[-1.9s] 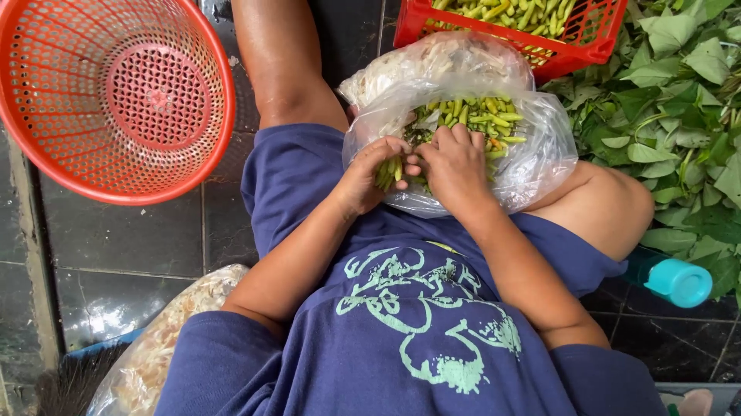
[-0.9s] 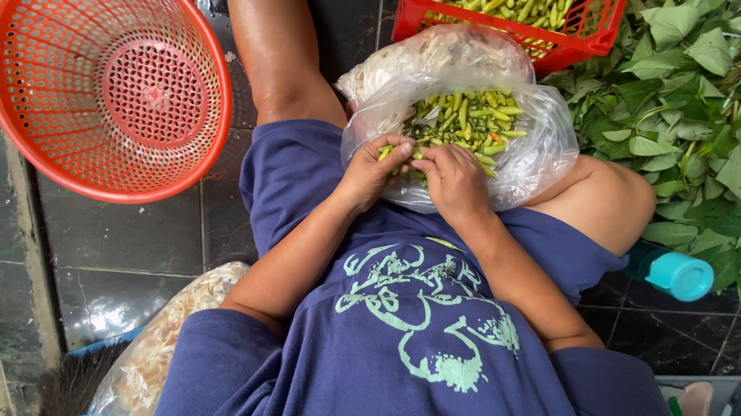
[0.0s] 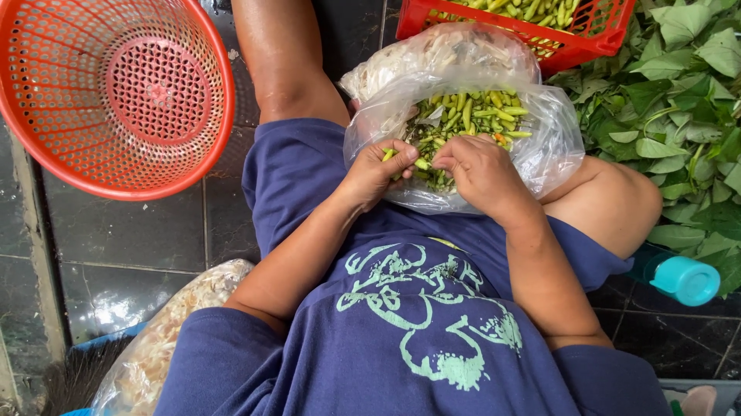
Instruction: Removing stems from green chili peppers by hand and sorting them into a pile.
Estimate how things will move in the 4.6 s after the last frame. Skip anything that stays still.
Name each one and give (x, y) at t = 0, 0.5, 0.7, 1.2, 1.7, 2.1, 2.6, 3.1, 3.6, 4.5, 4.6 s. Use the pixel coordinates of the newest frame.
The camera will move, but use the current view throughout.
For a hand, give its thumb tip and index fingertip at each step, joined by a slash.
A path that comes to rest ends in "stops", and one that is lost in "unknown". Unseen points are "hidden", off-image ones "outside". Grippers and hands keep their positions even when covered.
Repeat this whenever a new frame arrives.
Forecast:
left hand: (416, 150)/(413, 156) (402, 141)/(403, 148) (381, 125)/(406, 149) (410, 152)/(414, 156) (403, 143)/(404, 155) (404, 141)/(408, 148) (415, 152)/(414, 145) (404, 141)/(407, 152) (413, 149)/(415, 145) (407, 140)/(408, 138) (407, 143)/(408, 140)
right hand: (433, 159)/(443, 165) (457, 155)/(463, 148) (443, 172)/(455, 159) (420, 171)/(430, 172) (429, 180)/(441, 186) (431, 146)/(438, 136) (419, 158)/(431, 157) (455, 141)/(453, 144) (439, 156)/(447, 146) (414, 172)/(421, 165) (411, 173)/(418, 168)

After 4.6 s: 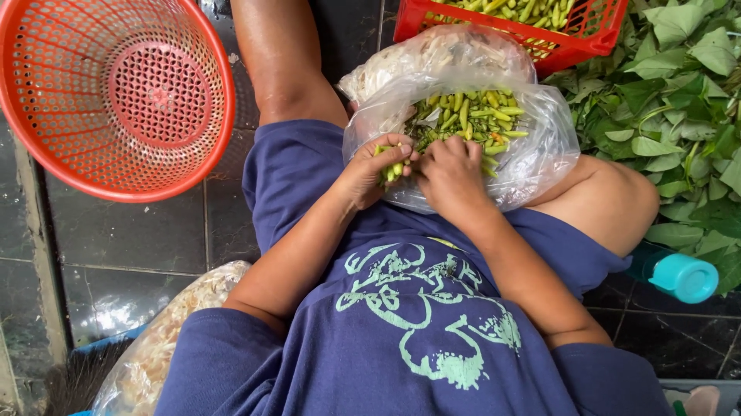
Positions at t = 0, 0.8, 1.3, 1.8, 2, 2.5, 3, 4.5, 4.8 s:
left hand: (409, 145)/(410, 142) (412, 149)/(412, 142) (394, 132)/(395, 139) outside outside (422, 100)/(427, 92) (442, 133)/(447, 135) (432, 148)/(432, 149) (439, 159)/(440, 160)
right hand: (414, 175)/(421, 170) (417, 169)/(420, 173) (428, 173)/(435, 176) (440, 162)/(439, 159) (475, 148)/(479, 141) (461, 113)/(464, 104) (442, 153)/(447, 148) (449, 143)/(455, 138) (446, 135)/(448, 146)

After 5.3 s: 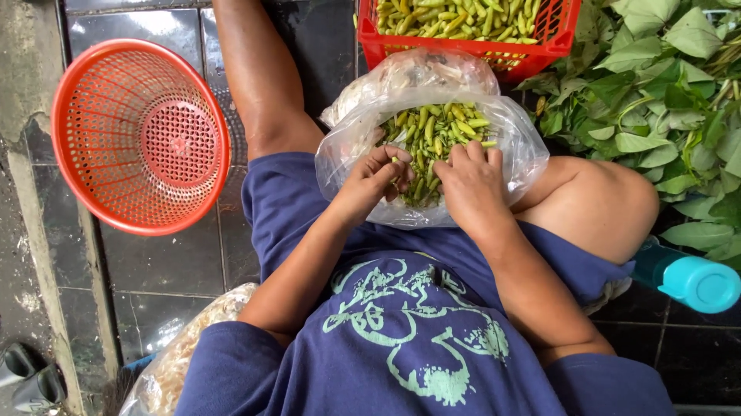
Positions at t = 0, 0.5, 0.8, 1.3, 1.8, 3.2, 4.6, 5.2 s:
handful of green chili peppers: (397, 165) (406, 174) (405, 178) (393, 176) (398, 184) (415, 194) (404, 176) (383, 176)
left hand: (399, 164)/(406, 157) (427, 179)/(427, 168) (428, 184)/(422, 177) (398, 159)/(405, 157) (406, 168)/(414, 166) (422, 191)/(430, 192) (425, 174)/(422, 167) (385, 156)/(391, 162)
right hand: (439, 186)/(441, 169) (422, 185)/(432, 180) (424, 171)/(431, 171) (456, 159)/(465, 149) (451, 189)/(458, 182) (436, 179)/(439, 182) (424, 161)/(427, 161) (443, 157)/(431, 152)

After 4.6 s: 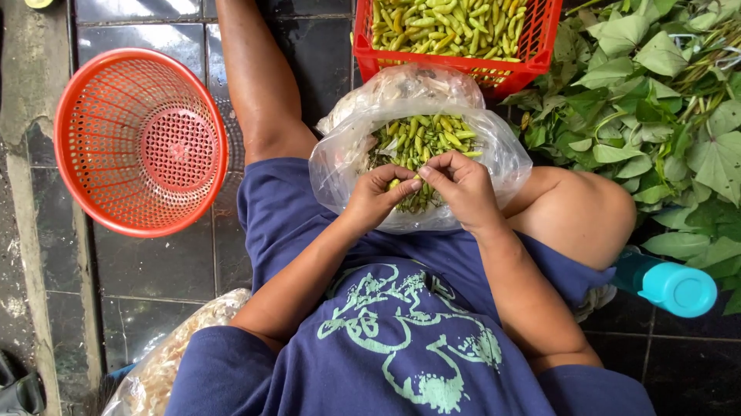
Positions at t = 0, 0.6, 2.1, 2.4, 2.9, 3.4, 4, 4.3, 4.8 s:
handful of green chili peppers: (401, 184) (381, 184) (373, 180) (372, 183) (381, 180) (379, 188) (377, 189) (392, 191) (383, 186)
left hand: (421, 182)/(418, 175) (382, 164)/(388, 170) (373, 152)/(382, 160) (377, 160)/(384, 159) (399, 176)/(398, 179) (387, 175)/(391, 172) (386, 175)/(392, 168) (412, 197)/(407, 192) (396, 182)/(400, 181)
right hand: (420, 170)/(423, 170) (438, 167)/(427, 162) (418, 175)/(420, 170) (401, 192)/(411, 186) (405, 182)/(411, 181) (429, 195)/(413, 185) (412, 192)/(413, 184) (405, 184)/(411, 183) (422, 168)/(421, 164)

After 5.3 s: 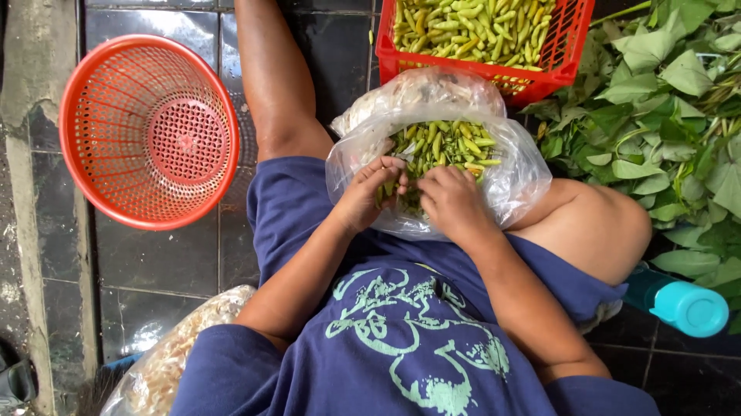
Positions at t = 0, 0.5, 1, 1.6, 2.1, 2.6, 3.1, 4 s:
left hand: (395, 168)/(401, 163) (420, 200)/(417, 189) (395, 164)/(400, 160) (423, 185)/(424, 181) (397, 158)/(399, 161) (388, 157)/(395, 162) (405, 170)/(407, 166) (397, 164)/(395, 163)
right hand: (425, 190)/(422, 187) (421, 188)/(426, 187) (439, 205)/(453, 199) (426, 196)/(433, 193) (450, 170)/(461, 153) (436, 198)/(430, 196) (433, 189)/(440, 180) (441, 185)/(440, 181)

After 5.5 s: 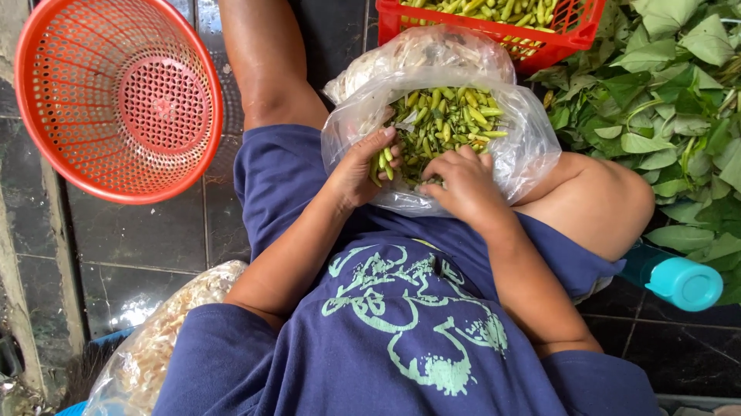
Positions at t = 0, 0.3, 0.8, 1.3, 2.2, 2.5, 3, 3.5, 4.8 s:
handful of green chili peppers: (383, 163) (395, 174) (409, 162) hidden hidden hidden hidden hidden hidden
green chili pepper: hidden hidden hidden hidden (435, 165) (422, 160) (407, 150) (380, 133) (378, 140)
left hand: (388, 127)/(387, 139) (408, 146)/(414, 146) (407, 121)/(429, 114) unknown
right hand: (423, 191)/(426, 180) (434, 172)/(435, 156) (459, 145)/(462, 129) (487, 130)/(492, 114) (442, 181)/(453, 182) (447, 172)/(443, 180) (439, 163)/(436, 181) (454, 137)/(465, 133) (421, 163)/(426, 152)

